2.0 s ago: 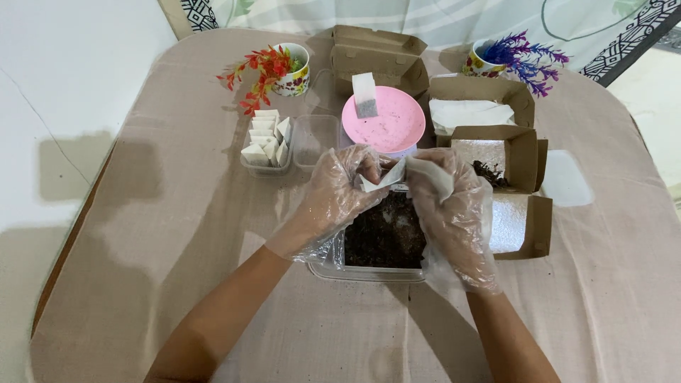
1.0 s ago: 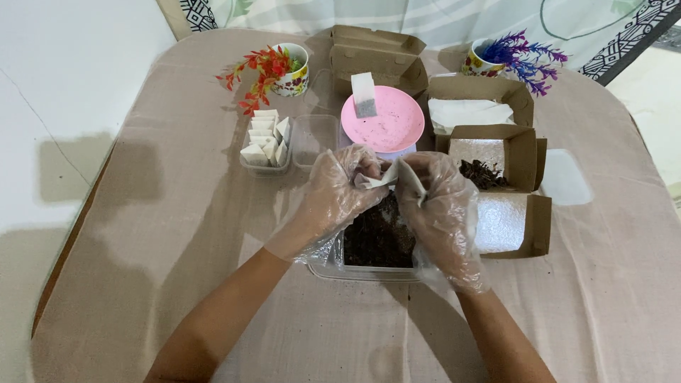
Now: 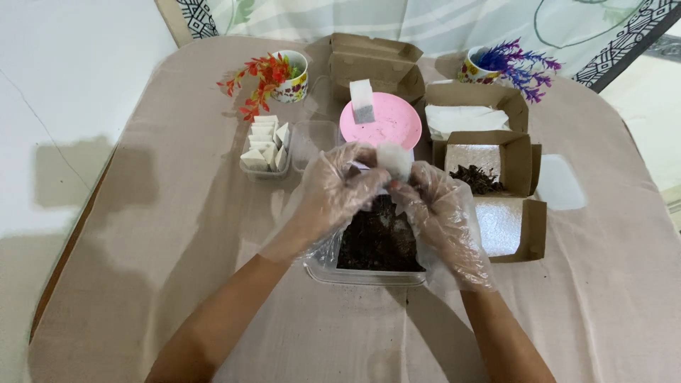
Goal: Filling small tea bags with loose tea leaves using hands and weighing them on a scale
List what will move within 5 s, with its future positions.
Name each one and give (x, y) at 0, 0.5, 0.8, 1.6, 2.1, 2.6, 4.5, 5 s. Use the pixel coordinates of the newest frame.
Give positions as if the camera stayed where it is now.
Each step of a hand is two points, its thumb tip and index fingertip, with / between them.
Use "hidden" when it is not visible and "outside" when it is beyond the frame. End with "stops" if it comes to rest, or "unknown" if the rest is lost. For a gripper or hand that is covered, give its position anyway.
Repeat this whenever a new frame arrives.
white tea bag: (394, 163) (391, 184) (388, 178) (405, 219) (406, 220) (402, 221) (398, 217) (403, 196)
left hand: (391, 171)/(388, 164) (393, 172)/(387, 172) (380, 165)/(379, 167) (374, 197)/(375, 193) (379, 198)/(379, 194) (383, 224)/(372, 210) (402, 218)/(397, 213) (400, 207)/(399, 182)
right hand: (379, 183)/(385, 183) (380, 189)/(382, 197) (373, 192)/(380, 183) (422, 215)/(412, 205) (419, 216)/(408, 207) (411, 215)/(398, 212) (412, 219)/(397, 212) (404, 218)/(390, 207)

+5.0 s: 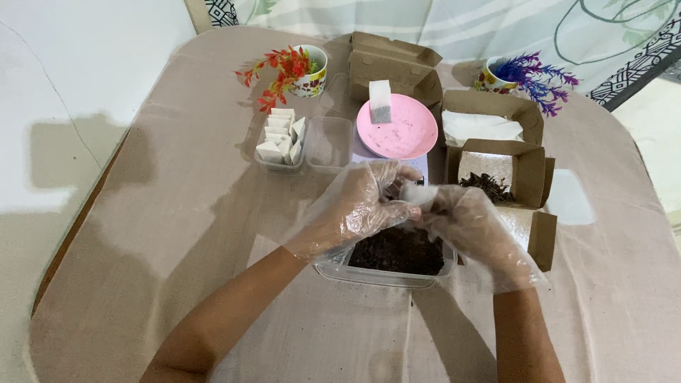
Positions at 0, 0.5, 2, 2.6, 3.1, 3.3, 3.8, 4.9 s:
white tea bag: (418, 197) (417, 193) (419, 212) (421, 172) (408, 106) stops
white tea bag: (380, 102) (380, 102) (380, 102) (380, 102) (380, 102) (380, 102) (380, 103) (405, 178)
left hand: (420, 207)/(419, 182) (400, 206)/(394, 198) (411, 222)/(421, 185) (406, 213)/(405, 210) (396, 211)/(396, 212) (394, 211)/(393, 214) (393, 210)/(392, 214) (405, 174)/(401, 176)
right hand: (418, 219)/(405, 207) (419, 203)/(421, 187) (415, 202)/(418, 208) (429, 164)/(431, 165) (419, 103)/(416, 100) (422, 86)/(417, 81) (385, 92)/(383, 82) (397, 197)/(404, 184)

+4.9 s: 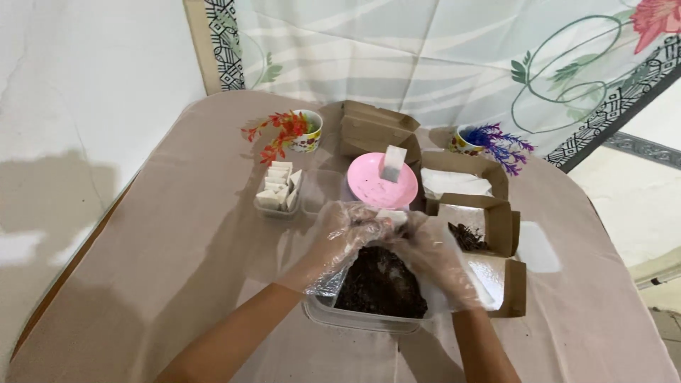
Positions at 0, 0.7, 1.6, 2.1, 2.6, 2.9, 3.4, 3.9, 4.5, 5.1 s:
white tea bag: (389, 223) (390, 229) (397, 234) (402, 232) (403, 235) (403, 235) (402, 235) (398, 232) (394, 237) (393, 235)
left hand: (390, 220)/(387, 222) (394, 218)/(392, 215) (401, 221)/(396, 220) (398, 220)/(391, 211) (400, 233)/(398, 219) (398, 227)/(394, 220) (397, 227)/(398, 216) (397, 233)/(393, 217) (392, 226)/(383, 220) (406, 246)/(403, 233)
right hand: (383, 241)/(389, 230) (391, 225)/(405, 222) (396, 219)/(399, 216) (402, 218)/(402, 220) (404, 222)/(403, 222) (398, 224)/(402, 222) (406, 221)/(409, 219) (401, 229)/(405, 213) (397, 229)/(394, 227) (403, 239)/(403, 238)

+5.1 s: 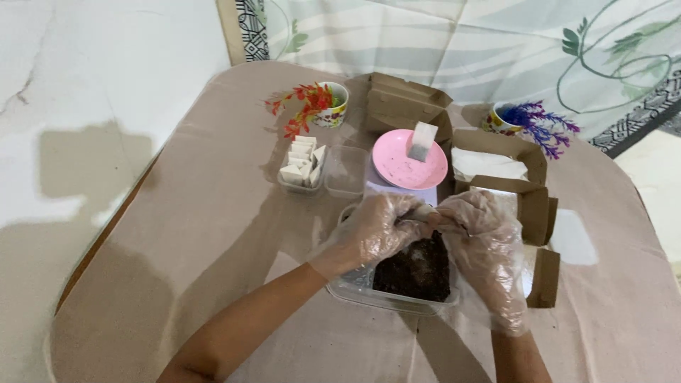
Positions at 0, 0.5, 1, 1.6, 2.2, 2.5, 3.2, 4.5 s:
white tea bag: (422, 215) (390, 165) hidden hidden hidden hidden hidden hidden
left hand: (433, 227)/(430, 214) (364, 159)/(364, 153) (299, 114)/(302, 113) (285, 127)/(281, 119) (285, 131)/(286, 125) (282, 125)/(285, 120) (280, 126)/(290, 126) (319, 141)/(311, 136)
right hand: (430, 220)/(431, 219) (400, 161)/(404, 157) (345, 145)/(351, 148) (349, 149)/(352, 146) (325, 141)/(332, 140) (329, 140)/(335, 142) (324, 143)/(326, 140) (357, 149)/(356, 153)

